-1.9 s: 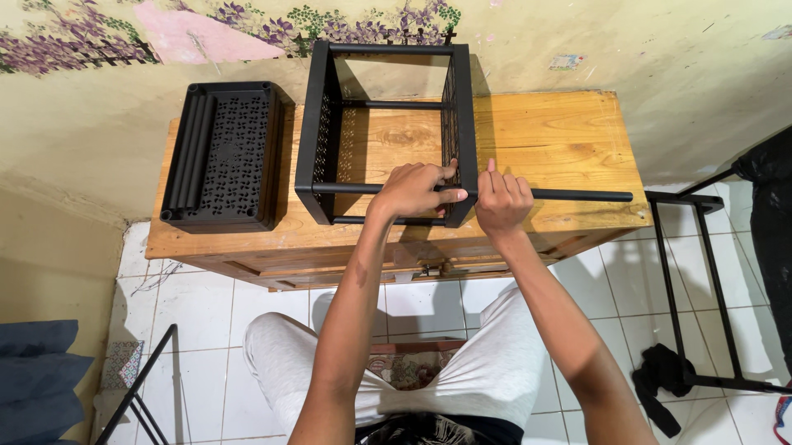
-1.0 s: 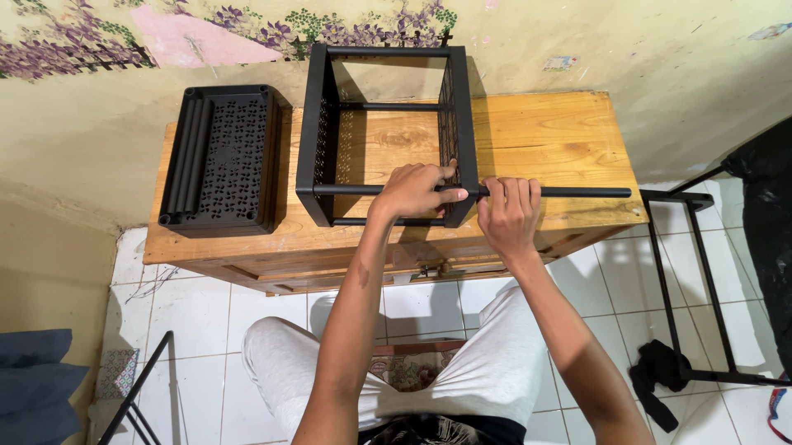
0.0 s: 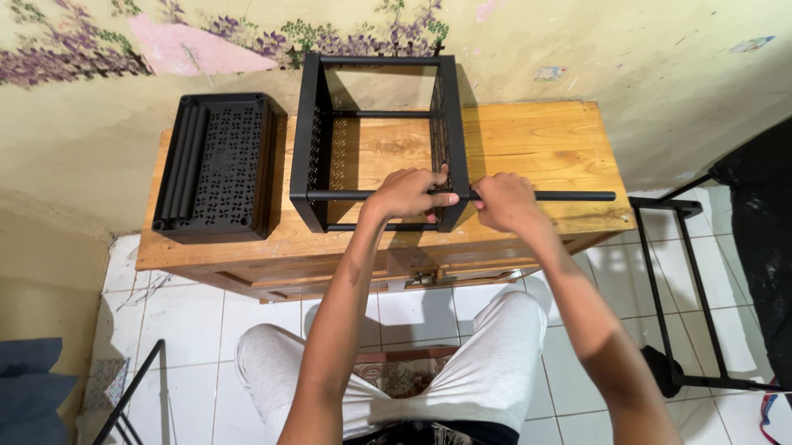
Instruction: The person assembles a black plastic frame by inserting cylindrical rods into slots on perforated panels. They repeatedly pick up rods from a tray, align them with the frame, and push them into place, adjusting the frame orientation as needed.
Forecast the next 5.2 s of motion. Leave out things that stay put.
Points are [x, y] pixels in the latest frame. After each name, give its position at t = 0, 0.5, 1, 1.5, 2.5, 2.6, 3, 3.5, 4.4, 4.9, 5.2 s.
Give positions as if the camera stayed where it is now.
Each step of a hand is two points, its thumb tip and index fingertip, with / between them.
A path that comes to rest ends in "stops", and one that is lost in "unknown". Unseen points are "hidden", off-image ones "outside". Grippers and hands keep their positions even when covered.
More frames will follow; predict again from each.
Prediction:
black cylindrical rod: [543, 195] [542, 197] [541, 197] [543, 195] [542, 194] [541, 195] [536, 198] [537, 193] [571, 183] [497, 265] [444, 249]
left hand: [457, 201]/[450, 196] [456, 204]/[433, 151] [459, 205]/[445, 158] [458, 203]/[445, 158] [459, 203]/[443, 157] [460, 204]/[445, 156] [456, 204]/[442, 157] [456, 201]/[441, 158] [464, 201]/[451, 169] [473, 237]/[474, 209] [444, 264]/[441, 228]
right hand: [483, 205]/[480, 202] [483, 200]/[489, 186] [494, 182]/[495, 195] [474, 205]/[479, 190] [476, 202]/[480, 200] [477, 201]/[477, 192] [473, 188]/[473, 189] [476, 180]/[477, 193] [515, 185]/[509, 185] [504, 218]/[487, 221] [472, 218]/[447, 222]

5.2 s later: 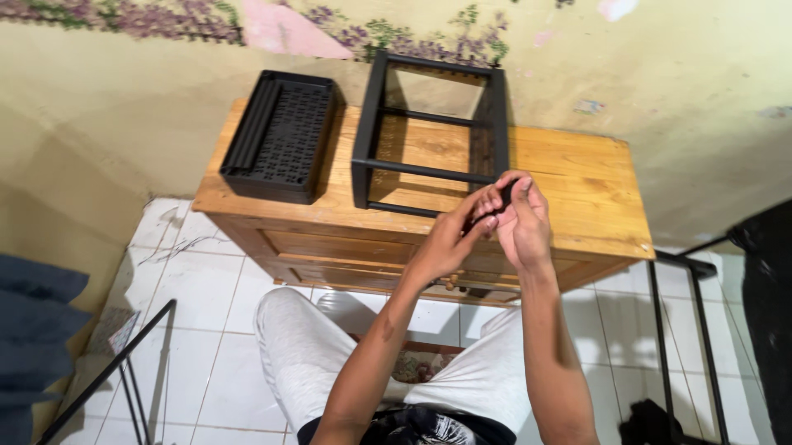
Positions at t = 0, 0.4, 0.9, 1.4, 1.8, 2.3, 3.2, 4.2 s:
black cylindrical rod: [493, 208] [387, 179] [314, 193] [272, 101] [267, 110] [264, 113] [268, 114] [276, 114]
left hand: [490, 221]/[490, 193] [388, 188]/[398, 182] [299, 198]/[292, 176] [236, 132]/[236, 116] [246, 143]/[240, 124] [248, 146]/[243, 125] [248, 147]/[250, 129] [259, 146]/[254, 128]
right hand: [524, 181]/[500, 185] [392, 207]/[392, 178] [323, 226]/[322, 219] [264, 130]/[282, 134] [259, 132]/[281, 127] [260, 150]/[267, 134] [268, 144]/[264, 129] [267, 147]/[266, 135]

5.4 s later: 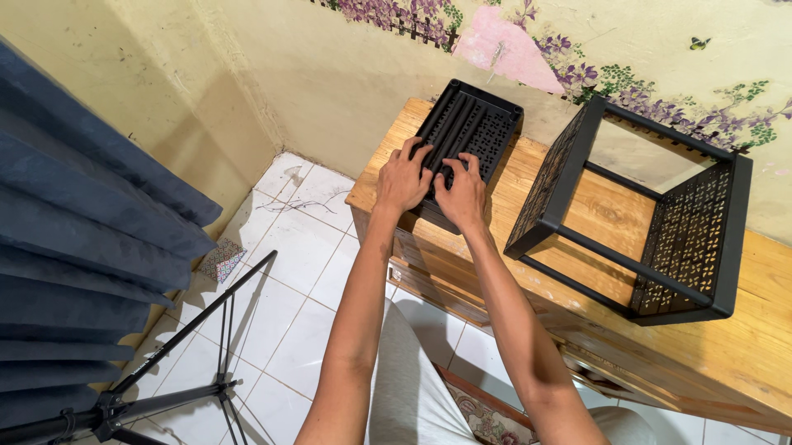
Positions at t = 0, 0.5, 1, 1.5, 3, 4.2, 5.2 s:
black plastic rack frame: [632, 213] [632, 213] [632, 213] [632, 213] [632, 213] [632, 213] [664, 236]
black cylindrical rod: [462, 146] [464, 147] [472, 148] [474, 148] [489, 152] [493, 177] [493, 177]
black cylindrical rod: [452, 136] [455, 138] [455, 139] [455, 140] [460, 145] [462, 160] [462, 160]
left hand: [426, 171]/[429, 148] [433, 170]/[439, 157] [430, 170]/[437, 157] [431, 171]/[436, 156] [439, 182]/[435, 166] [592, 214]/[601, 190] [573, 262]/[569, 214]
right hand: [441, 176]/[448, 161] [441, 174]/[448, 161] [441, 173]/[454, 164] [441, 174]/[447, 164] [451, 177]/[457, 168] [604, 242]/[603, 227] [564, 305]/[604, 317]

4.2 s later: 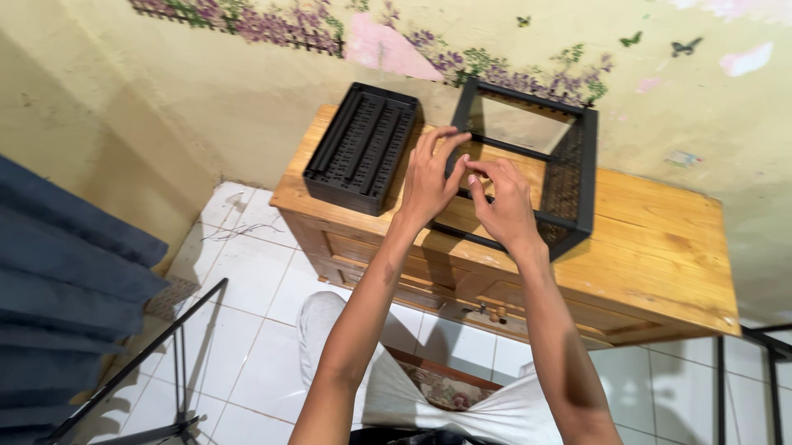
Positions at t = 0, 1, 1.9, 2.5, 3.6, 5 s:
black plastic rack frame: [520, 167] [541, 175] [624, 195] [615, 173] stops
left hand: [464, 160]/[464, 138] [463, 207]/[451, 167] [536, 199]/[527, 147] [564, 117]/[565, 132] [558, 122]/[566, 132] [569, 91]/[583, 63]
right hand: [472, 180]/[470, 168] [468, 248]/[504, 252] [558, 183]/[577, 158] [554, 154]/[557, 142] [553, 160]/[556, 147] [546, 162]/[563, 162]

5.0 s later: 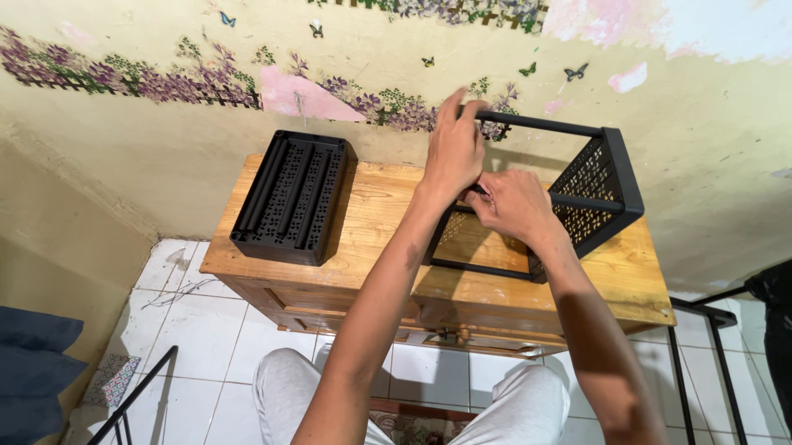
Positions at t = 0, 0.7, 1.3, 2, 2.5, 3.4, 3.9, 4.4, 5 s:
black plastic rack frame: [536, 195] [533, 192] [536, 193] [533, 203] [535, 203] [540, 201] [537, 204] [560, 261] [519, 236]
left hand: [476, 129]/[483, 103] [474, 139]/[444, 121] [476, 146]/[451, 128] [477, 141]/[465, 135] [476, 140]/[463, 131] [470, 155]/[473, 162] [465, 170]/[463, 173] [468, 277]/[461, 222] [435, 283]/[427, 244]
right hand: [467, 197]/[483, 194] [458, 203]/[477, 191] [458, 205]/[476, 191] [450, 190]/[470, 188] [451, 191]/[473, 191] [464, 190]/[474, 195] [460, 210]/[472, 214] [471, 314]/[467, 297] [442, 308]/[440, 285]

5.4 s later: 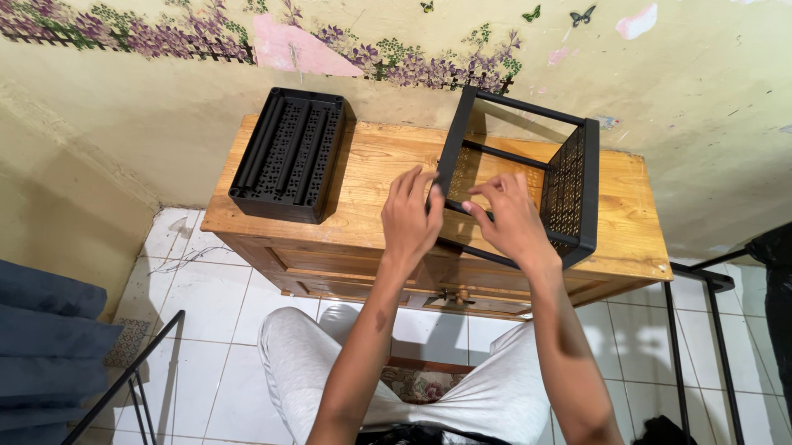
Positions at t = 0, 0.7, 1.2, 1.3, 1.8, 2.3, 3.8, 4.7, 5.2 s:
left hand: [437, 190]/[433, 171] [459, 166]/[440, 167] [460, 167]/[443, 126] [461, 169]/[457, 122] [460, 170]/[431, 134] [458, 169]/[445, 149] [461, 160]/[452, 128] [456, 181]/[448, 140] [452, 180]/[450, 138]
right hand: [464, 212]/[469, 199] [442, 211]/[452, 205] [447, 208]/[445, 202] [444, 208]/[444, 206] [434, 207]/[449, 207] [431, 210]/[447, 206] [430, 209]/[455, 203] [442, 206]/[455, 202] [436, 203]/[452, 200]

